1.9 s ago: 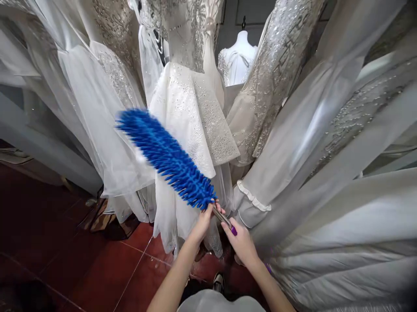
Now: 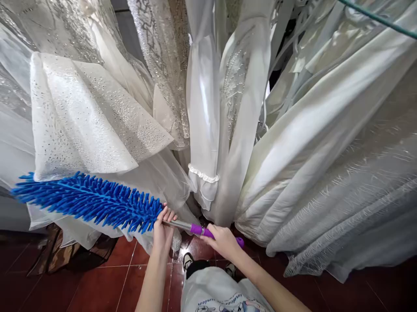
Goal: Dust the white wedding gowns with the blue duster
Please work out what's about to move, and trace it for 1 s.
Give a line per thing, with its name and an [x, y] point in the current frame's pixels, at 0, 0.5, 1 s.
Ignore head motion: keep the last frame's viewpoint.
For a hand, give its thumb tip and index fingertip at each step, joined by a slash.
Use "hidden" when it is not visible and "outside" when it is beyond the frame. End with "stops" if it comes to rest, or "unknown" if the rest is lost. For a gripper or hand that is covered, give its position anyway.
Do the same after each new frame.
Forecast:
blue duster with purple handle: [130, 211] [182, 253] [186, 253]
left hand: [166, 208]/[165, 205] [197, 244]/[192, 246] [201, 252]/[200, 251]
right hand: [200, 238]/[206, 235] [217, 266]/[220, 263] [221, 277]/[227, 272]

